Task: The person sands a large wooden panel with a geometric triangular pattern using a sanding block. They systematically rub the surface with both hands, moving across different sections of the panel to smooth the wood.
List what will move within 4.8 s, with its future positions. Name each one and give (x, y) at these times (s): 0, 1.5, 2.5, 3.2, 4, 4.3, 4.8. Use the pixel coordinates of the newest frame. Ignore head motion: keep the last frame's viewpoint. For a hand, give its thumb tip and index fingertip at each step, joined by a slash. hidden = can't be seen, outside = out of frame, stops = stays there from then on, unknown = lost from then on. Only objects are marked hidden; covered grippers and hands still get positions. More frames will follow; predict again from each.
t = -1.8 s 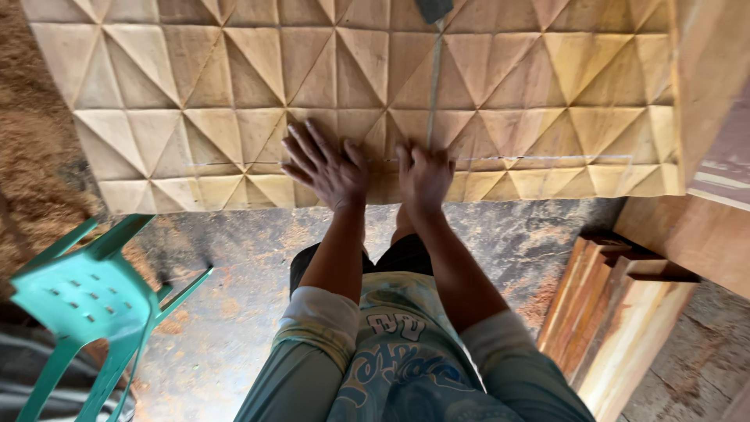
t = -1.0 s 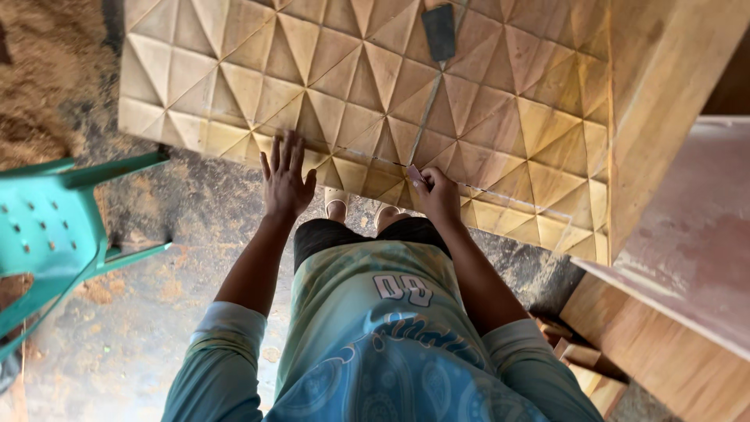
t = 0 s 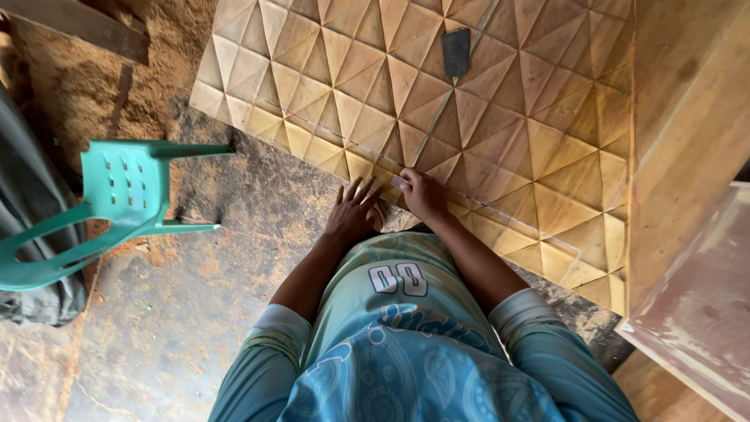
small folded piece of purplish sandpaper: (400, 182) (430, 66) (437, 92) (435, 94) (425, 92) (424, 75) (426, 88)
left hand: (373, 221)/(382, 189) (425, 68)/(437, 63) (413, 98)/(447, 91) (410, 104)/(446, 95) (405, 87)/(426, 87) (410, 66)/(427, 72) (413, 71)/(430, 86)
right hand: (402, 184)/(404, 176) (478, 102)/(499, 118) (497, 110)/(515, 127) (515, 101)/(529, 121) (522, 88)/(538, 111) (515, 89)/(529, 113) (521, 86)/(536, 111)

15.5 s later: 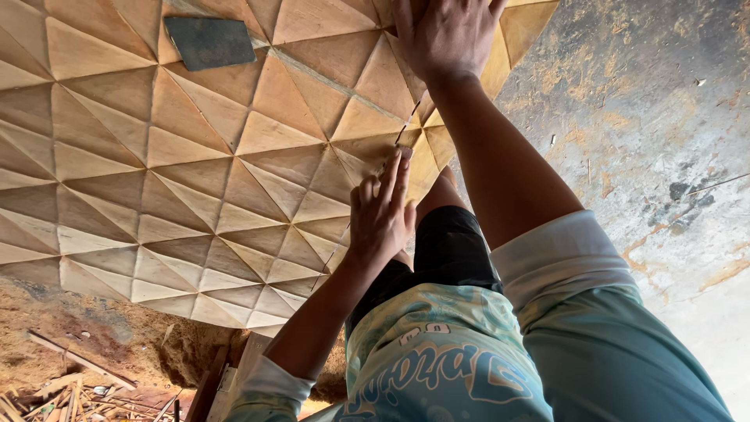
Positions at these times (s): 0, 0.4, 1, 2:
small folded piece of purplish sandpaper: (404, 151) (388, 154) (354, 162) (346, 168)
left hand: (413, 192)/(407, 149) (376, 195)/(377, 161) (355, 210)/(332, 182) (323, 186)/(282, 164)

